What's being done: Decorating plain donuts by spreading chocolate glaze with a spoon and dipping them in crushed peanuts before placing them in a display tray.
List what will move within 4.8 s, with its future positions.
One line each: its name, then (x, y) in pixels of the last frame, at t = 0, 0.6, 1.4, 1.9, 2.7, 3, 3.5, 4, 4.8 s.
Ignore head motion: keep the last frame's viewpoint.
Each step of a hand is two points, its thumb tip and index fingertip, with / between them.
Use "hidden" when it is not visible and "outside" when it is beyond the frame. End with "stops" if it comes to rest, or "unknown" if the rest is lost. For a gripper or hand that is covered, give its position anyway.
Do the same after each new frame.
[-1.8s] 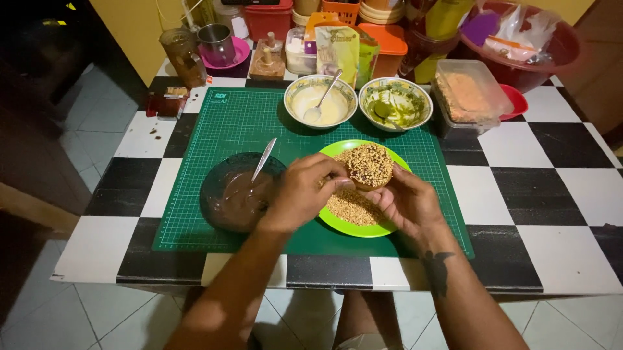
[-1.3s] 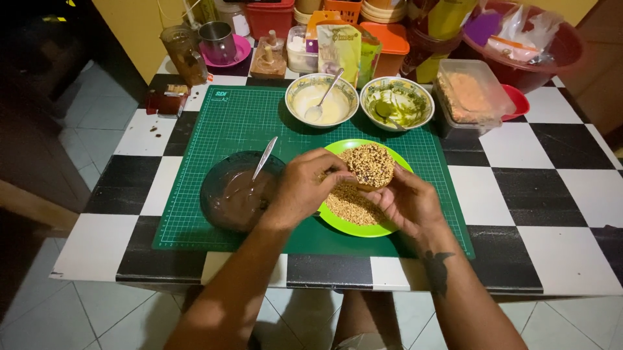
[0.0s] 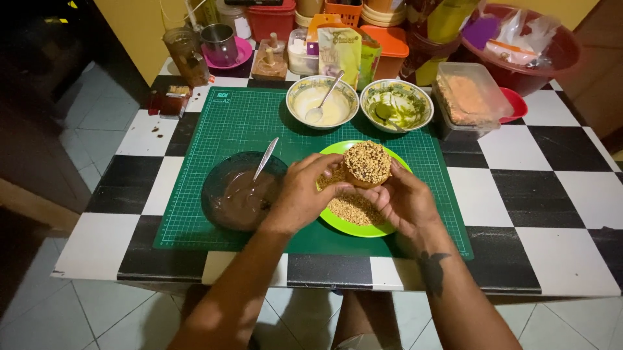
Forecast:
peanut-coated donut: (367, 163) (363, 163) (362, 99) (559, 42) hidden hidden hidden hidden hidden
left hand: (350, 188)/(340, 158) (353, 189)/(340, 159) (357, 116)/(340, 80) (566, 39)/(538, 0) unknown
right hand: (391, 162)/(372, 151) (397, 168)/(387, 161) (388, 117)/(387, 102) (599, 82)/(578, 79) unknown

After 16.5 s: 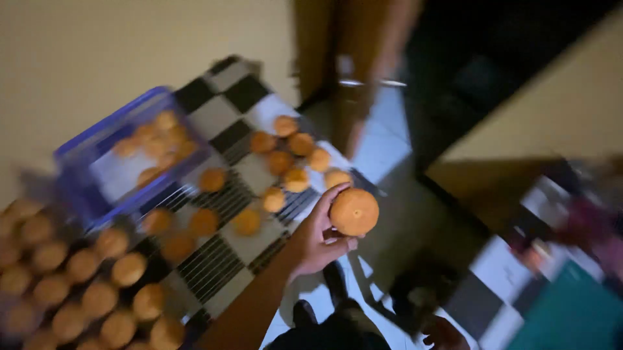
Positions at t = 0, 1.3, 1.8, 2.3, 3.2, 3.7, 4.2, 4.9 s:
golden round donut: (354, 212) outside outside outside outside outside outside outside
left hand: (353, 245)/(346, 187) outside outside outside outside outside outside outside
right hand: (437, 333)/(427, 322) outside unknown

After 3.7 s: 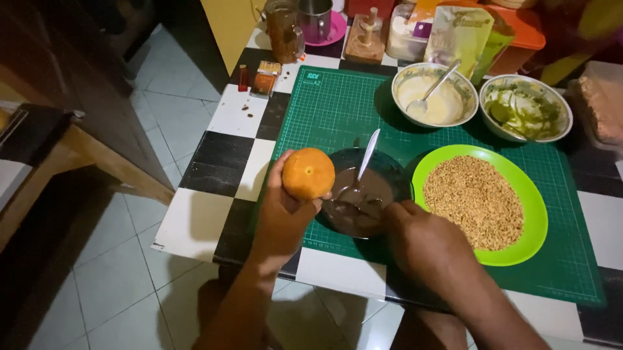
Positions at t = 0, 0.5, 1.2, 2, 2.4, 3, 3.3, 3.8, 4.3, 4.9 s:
golden round donut: (309, 174) (310, 173) (301, 174) (331, 182) (346, 187) (337, 185) (340, 189) (342, 195) stops
chocolate-coated metal spoon: (373, 216) (372, 224) (377, 224) (398, 175) (387, 169) (389, 188) (379, 203) (380, 202) (389, 187) (393, 193)
left hand: (316, 198)/(292, 150) (318, 199)/(293, 149) (316, 207)/(285, 154) (345, 212)/(321, 158) (360, 218)/(336, 160) (352, 215)/(330, 159) (355, 216)/(331, 163) (358, 227)/(335, 168) (359, 229)/(333, 170) (354, 234)/(331, 167)
right hand: (391, 231)/(388, 221) (388, 233)/(390, 229) (388, 232)/(389, 231) (428, 183)/(427, 193) (418, 184)/(414, 183) (418, 211)/(416, 202) (406, 225)/(402, 214) (401, 219)/(397, 205) (411, 212)/(410, 202) (418, 215)/(416, 206)

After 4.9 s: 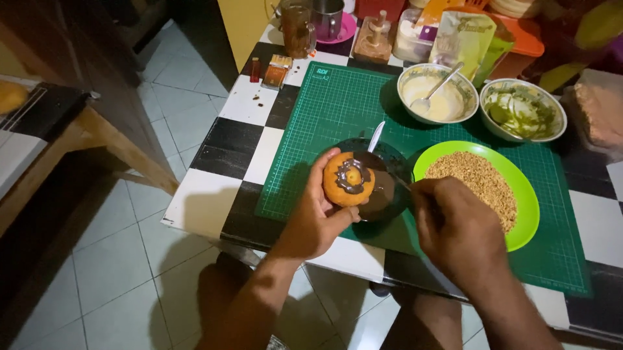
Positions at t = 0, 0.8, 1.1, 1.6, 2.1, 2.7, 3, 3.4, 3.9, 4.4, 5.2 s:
golden round donut: (349, 179) (342, 179) (340, 176) (337, 178) (334, 179) stops
chocolate-coated metal spoon: (397, 180) (376, 189) (371, 194) (365, 198) (370, 189) (369, 192) (370, 198) (365, 204) (368, 205) (366, 204) (363, 209)
left hand: (359, 214)/(340, 153) (364, 207)/(327, 159) (358, 206)/(330, 155) (356, 207)/(317, 153) (355, 205)/(322, 159) (358, 209)/(325, 159) (359, 209)/(321, 162) (355, 211)/(319, 154) (357, 213)/(323, 166) (354, 214)/(318, 154) (354, 215)/(314, 156)
right hand: (420, 200)/(418, 192) (404, 215)/(393, 197) (404, 219)/(387, 202) (398, 221)/(384, 208) (401, 216)/(387, 197) (404, 220)/(387, 204) (408, 227)/(389, 211) (400, 229)/(381, 212) (404, 228)/(386, 212) (402, 227)/(390, 222) (398, 234)/(379, 216)

